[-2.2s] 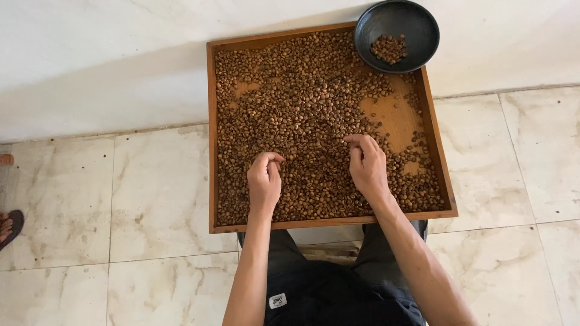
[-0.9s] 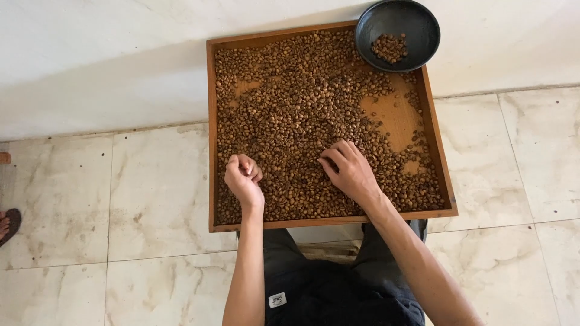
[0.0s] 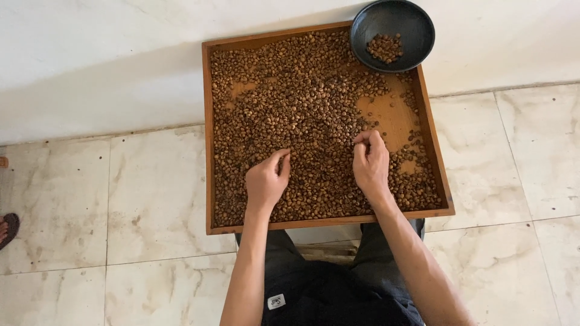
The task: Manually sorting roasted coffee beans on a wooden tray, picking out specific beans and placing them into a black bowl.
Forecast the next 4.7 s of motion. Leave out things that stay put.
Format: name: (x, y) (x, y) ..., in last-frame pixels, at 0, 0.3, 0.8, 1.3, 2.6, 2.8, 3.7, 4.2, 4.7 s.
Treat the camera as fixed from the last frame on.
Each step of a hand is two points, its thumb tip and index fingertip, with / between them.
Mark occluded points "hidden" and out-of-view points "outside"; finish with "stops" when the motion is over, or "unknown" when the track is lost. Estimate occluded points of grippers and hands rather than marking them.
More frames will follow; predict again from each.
left hand: (285, 155)/(288, 153) (296, 157)/(295, 151) (252, 160)/(254, 166) (246, 166)/(246, 172) (249, 165)/(259, 157) (256, 167)/(259, 158) (250, 163)/(260, 156) (246, 164)/(256, 154) (259, 107)/(271, 102)
right hand: (366, 143)/(357, 141) (359, 146)/(353, 143) (322, 150)/(321, 144) (328, 153)/(331, 151) (393, 111)/(382, 108) (408, 44)/(409, 17) (322, 159)/(305, 140) (314, 160)/(300, 139) (368, 148)/(358, 122)

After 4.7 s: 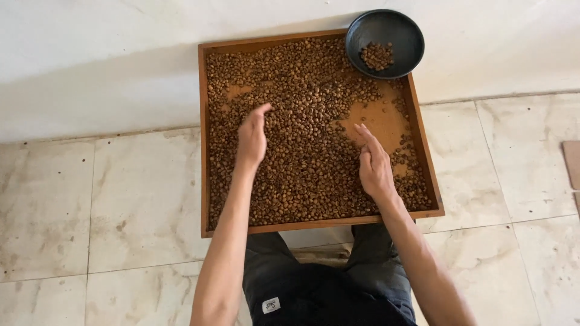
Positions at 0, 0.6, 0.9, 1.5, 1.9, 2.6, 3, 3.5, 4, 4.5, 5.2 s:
left hand: (261, 107)/(272, 103) (299, 147)/(336, 171) (262, 105)/(291, 100) (180, 174)/(205, 160) (200, 162)/(224, 151) (310, 146)/(316, 137) (249, 146)/(248, 145) (258, 148)/(253, 145) (264, 160)/(278, 164) (285, 161)/(281, 160) (241, 164)/(250, 163)
right hand: (367, 150)/(357, 125) (373, 148)/(362, 125) (369, 150)/(359, 128) (246, 169)/(239, 148) (319, 139)/(320, 120) (362, 139)/(354, 122) (315, 161)/(308, 153) (326, 155)/(319, 146) (367, 144)/(353, 145) (361, 151)/(348, 145) (307, 163)/(305, 155)

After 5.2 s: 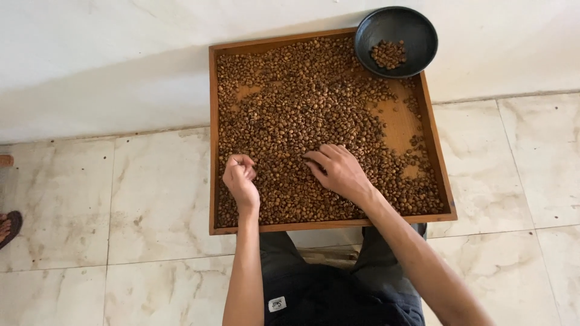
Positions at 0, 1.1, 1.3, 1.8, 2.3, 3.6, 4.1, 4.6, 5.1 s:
left hand: (244, 165)/(253, 163) (294, 168)/(293, 167) (273, 160)/(271, 158) (227, 167)/(225, 167) (237, 162)/(232, 157) (269, 165)/(272, 154) (263, 161)/(273, 154) (258, 160)/(269, 154) (253, 157)/(259, 145)
right hand: (309, 163)/(308, 155) (367, 157)/(353, 154) (357, 160)/(344, 156) (328, 174)/(327, 166) (343, 164)/(335, 171) (416, 43)/(408, 27) (376, 127)/(377, 109) (364, 92)/(361, 76) (341, 152)/(322, 131)

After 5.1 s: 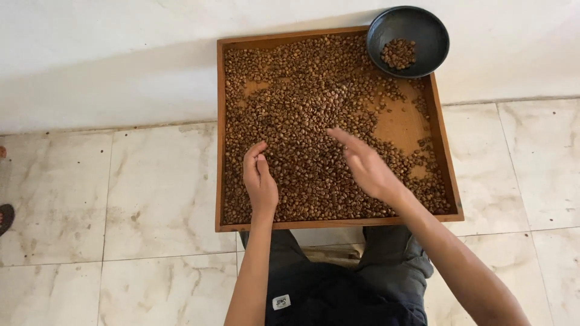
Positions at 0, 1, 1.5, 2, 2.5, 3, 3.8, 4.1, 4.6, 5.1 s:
left hand: (259, 154)/(264, 142) (302, 113)/(332, 114) (222, 154)/(238, 137) (260, 150)/(265, 145) (293, 160)/(293, 153) (309, 175)/(312, 167) (252, 148)/(249, 152) (253, 149)/(252, 140) (256, 161)/(274, 153) (308, 157)/(305, 157)
right hand: (349, 150)/(330, 129) (394, 149)/(378, 133) (360, 134)/(355, 111) (330, 166)/(328, 162) (369, 146)/(370, 143) (378, 142)/(370, 136) (318, 174)/(317, 169) (320, 172)/(319, 166) (372, 152)/(365, 152) (368, 153)/(359, 152)

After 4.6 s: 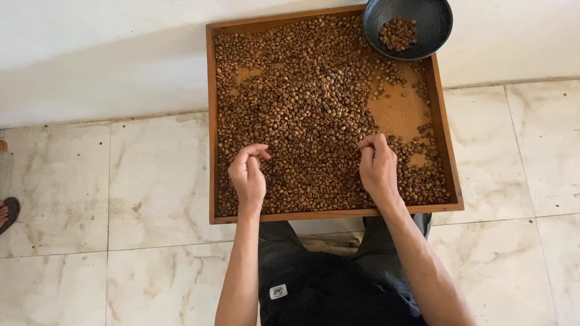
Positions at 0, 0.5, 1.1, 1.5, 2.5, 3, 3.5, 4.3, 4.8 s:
left hand: (252, 156)/(270, 148) (305, 152)/(303, 151) (229, 156)/(227, 159) (227, 158)/(226, 161) (294, 146)/(315, 129) (263, 161)/(271, 153) (255, 159)/(268, 153) (252, 160)/(269, 154) (246, 162)/(262, 155)
right hand: (372, 146)/(364, 146) (368, 147)/(358, 146) (322, 162)/(321, 153) (318, 164)/(318, 159) (335, 169)/(321, 171) (440, 41)/(443, 6) (397, 104)/(399, 89) (341, 93)/(328, 77) (275, 189)/(267, 164)

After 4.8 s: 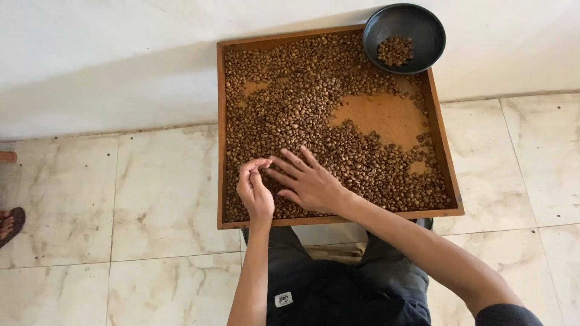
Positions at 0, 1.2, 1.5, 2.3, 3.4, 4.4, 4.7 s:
left hand: (252, 168)/(266, 161) (301, 158)/(301, 149) (263, 156)/(265, 150) (268, 157)/(270, 145) (260, 155)/(269, 155) (247, 157)/(255, 162) (256, 155)/(265, 163)
right hand: (279, 194)/(271, 171) (358, 146)/(352, 136) (349, 163)/(340, 155) (367, 152)/(357, 146) (373, 145)/(359, 141) (315, 161)/(316, 157) (358, 143)/(353, 145)

